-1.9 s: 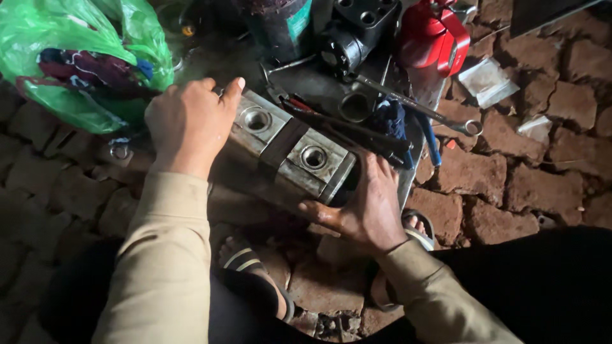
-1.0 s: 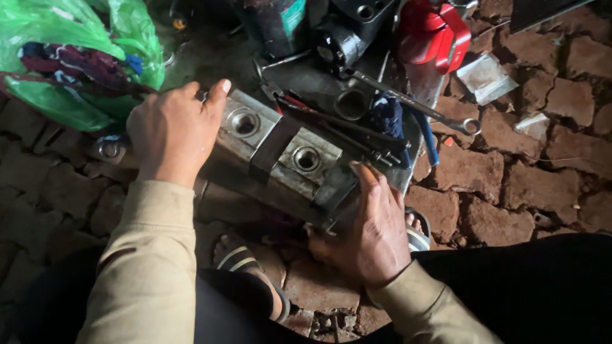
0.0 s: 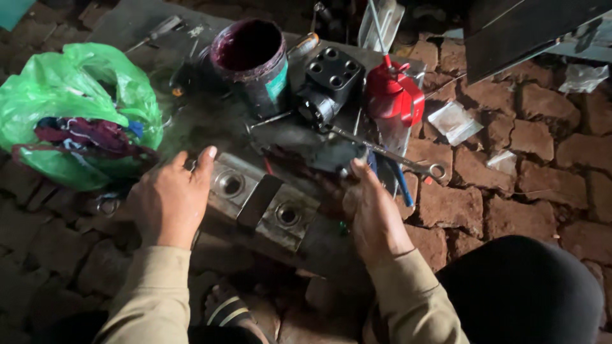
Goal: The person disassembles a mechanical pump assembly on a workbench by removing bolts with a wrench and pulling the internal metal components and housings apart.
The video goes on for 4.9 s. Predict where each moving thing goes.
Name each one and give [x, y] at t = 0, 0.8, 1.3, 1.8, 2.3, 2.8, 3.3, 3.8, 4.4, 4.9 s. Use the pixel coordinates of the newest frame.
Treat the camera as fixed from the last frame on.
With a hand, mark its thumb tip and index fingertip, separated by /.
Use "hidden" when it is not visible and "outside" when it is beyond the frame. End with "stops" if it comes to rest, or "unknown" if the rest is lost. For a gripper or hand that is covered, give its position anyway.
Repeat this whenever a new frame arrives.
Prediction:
dark pump end cover: [350, 170] [303, 145] stops
short silver pump housing: [287, 220] [283, 221] [285, 222] [303, 227] [335, 249] [362, 257] [347, 228] [334, 225] [314, 226] [306, 201]
dark pump spacer plate: [259, 202] [261, 204] [260, 203] [275, 208] [308, 230] [286, 199] stops
silver pump housing with blue seal: [227, 187] [228, 190] [227, 189] [226, 185] [228, 187] [223, 184] [209, 182] [203, 180] [186, 183] [186, 182]
left hand: [210, 151]/[187, 164] [211, 152]/[187, 167] [211, 152]/[189, 161] [209, 148]/[188, 154] [210, 150]/[189, 155] [194, 147]/[178, 165] [166, 152]/[157, 179] [154, 155]/[152, 175] [133, 170]/[139, 179] [130, 174]/[136, 175]
right hand: [360, 167]/[350, 169] [272, 258]/[296, 198] [279, 262]/[289, 213] [297, 273]/[309, 219] [320, 296]/[343, 239] [347, 299]/[374, 243] [332, 264]/[358, 213] [318, 259]/[344, 210] [303, 264]/[317, 217] [290, 231]/[310, 175]

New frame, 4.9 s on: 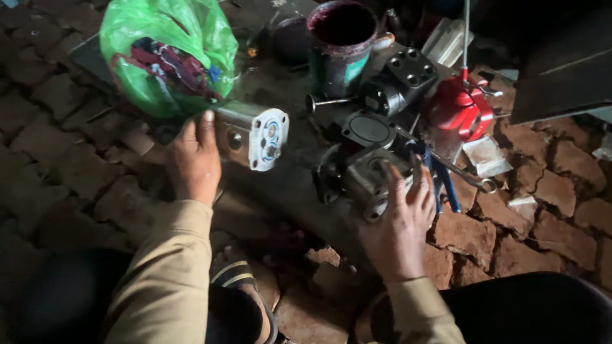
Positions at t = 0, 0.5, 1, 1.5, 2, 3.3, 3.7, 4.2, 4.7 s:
dark pump spacer plate: [330, 175] [328, 173] [300, 193] [343, 254] [308, 187] [311, 182] stops
silver pump housing with blue seal: [251, 137] [249, 137] [236, 145] [240, 141] [244, 142] [258, 241] [395, 279] [393, 258] [390, 263]
long dark bolt: hidden [293, 170] [271, 191] [288, 188] [290, 184] [318, 279] hidden hidden hidden
left hand: [208, 113]/[207, 116] [206, 113]/[206, 119] [190, 114]/[194, 118] [197, 110]/[198, 120] [198, 110]/[198, 114] [243, 205]/[250, 205] [335, 236]/[344, 244] [341, 235]/[348, 244] [338, 238]/[336, 248]
right hand: [344, 208]/[387, 159] [321, 200]/[333, 133] [283, 223]/[310, 159] [319, 274]/[346, 208] [300, 231]/[312, 201] [322, 268]/[327, 250] [392, 281]/[382, 269] [503, 301]/[474, 291] [461, 302]/[454, 297]

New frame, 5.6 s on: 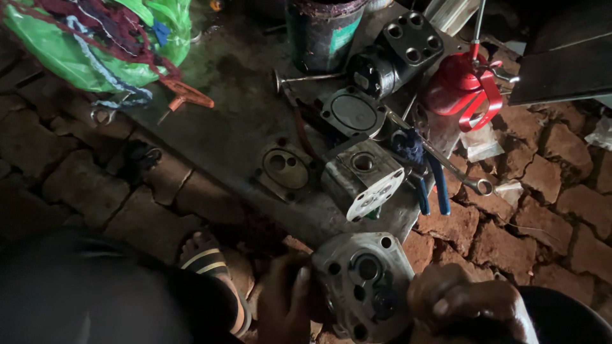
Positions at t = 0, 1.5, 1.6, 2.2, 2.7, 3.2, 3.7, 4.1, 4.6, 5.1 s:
silver pump housing with blue seal: [363, 285] [365, 312] [364, 297] [365, 302] [371, 285] [374, 284] [371, 281] [361, 296] [370, 285] [394, 278]
long dark bolt: hidden hidden [414, 321] [446, 318] [476, 315] [478, 309] hidden hidden hidden [434, 286]
left hand: [309, 273]/[306, 254] [314, 265]/[326, 229] [319, 273]/[324, 229] [313, 246]/[341, 236] [375, 307]/[326, 237] [404, 331]/[333, 240] [399, 323]/[313, 248] [365, 323]/[313, 257] [370, 312]/[315, 253] [413, 314]/[346, 234]
right hand: [480, 319]/[449, 305] [413, 190]/[402, 186] [413, 184]/[400, 182] [416, 166]/[395, 168] [504, 195]/[482, 194] [509, 216]/[486, 215] [583, 306]/[481, 279] [511, 330]/outside [529, 291]/[504, 332] [550, 268]/[522, 312]

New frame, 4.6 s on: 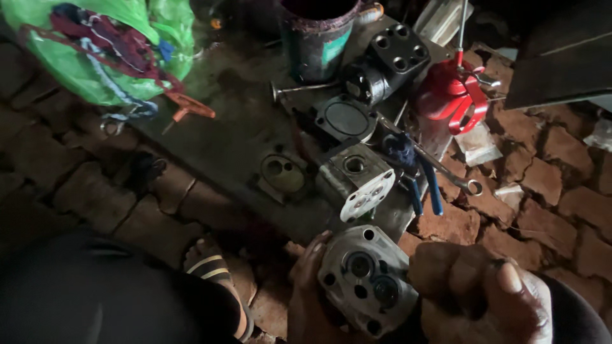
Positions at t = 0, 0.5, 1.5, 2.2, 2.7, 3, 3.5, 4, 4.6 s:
short silver pump housing: [356, 181] [356, 181] [365, 179] [349, 144] [244, 106] [251, 113] stops
silver pump housing with blue seal: [368, 279] [390, 269] [423, 243] [404, 239] [355, 197] [371, 199] [384, 194] [388, 187] [387, 192]
long dark bolt: hidden [426, 274] [459, 269] hidden hidden hidden [394, 205] [408, 188] [410, 190]
left hand: [369, 305]/[315, 249] [410, 305]/[342, 227] [358, 218]/[331, 142] [360, 162]/[324, 97] [259, 108]/[209, 78] [269, 123]/[217, 77] [374, 248]/[361, 141] [371, 226]/[362, 140] [373, 224]/[371, 141]
right hand: [513, 272]/[495, 315] [532, 249]/[511, 295] [555, 230]/[538, 273] [496, 225]/[478, 268] [460, 173]/[445, 211] [481, 184]/[456, 223] [433, 173]/[421, 175] [443, 186]/[428, 163] [414, 203]/[429, 175]

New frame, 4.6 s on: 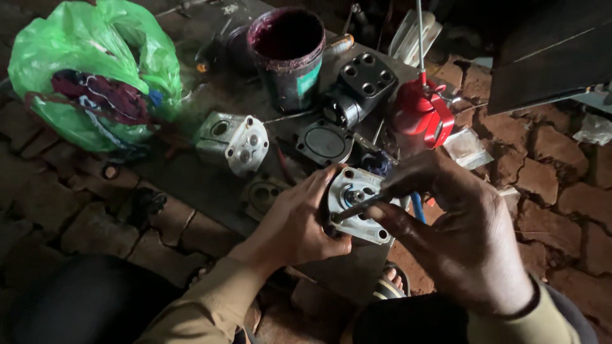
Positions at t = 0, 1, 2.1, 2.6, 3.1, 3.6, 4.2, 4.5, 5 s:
silver pump housing with blue seal: [361, 205] [343, 259] [349, 212] [349, 213] [345, 210] [343, 209] [344, 212] stops
long dark bolt: [368, 204] hidden [371, 216] [370, 218] [370, 206] [362, 201] [364, 209] [368, 210] [372, 212]
left hand: [350, 237]/[342, 159] [311, 251]/[314, 215] [350, 249]/[316, 174] [348, 252]/[315, 176] [345, 249]/[310, 171] [341, 247]/[310, 171] [344, 253]/[310, 172] stops
right hand: [374, 215]/[383, 189] [394, 265]/[396, 240] [389, 212]/[399, 188] [406, 219]/[394, 202] [405, 197]/[404, 180] [387, 198]/[386, 176] [399, 205]/[389, 179] [399, 203]/[409, 181] [402, 206]/[406, 183]

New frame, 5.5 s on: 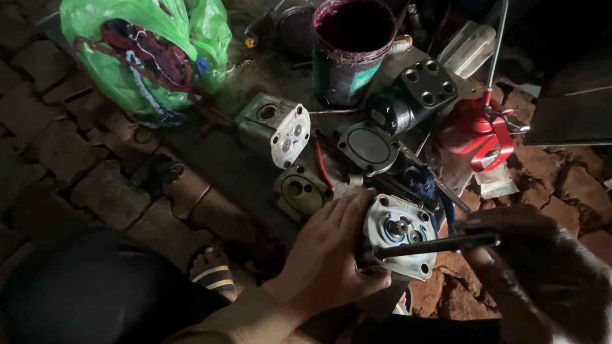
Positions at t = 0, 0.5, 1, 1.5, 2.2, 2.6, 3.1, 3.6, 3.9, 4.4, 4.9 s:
right hand: [482, 257]/[473, 226] [474, 247]/[466, 226] [481, 254]/[470, 232] [490, 242]/[498, 228] [483, 237]/[489, 215] [483, 242]/[492, 219] [477, 238]/[483, 220] [477, 233]/[488, 211] [494, 236]/[499, 217] [481, 239]/[491, 218] [491, 227]/[492, 211]

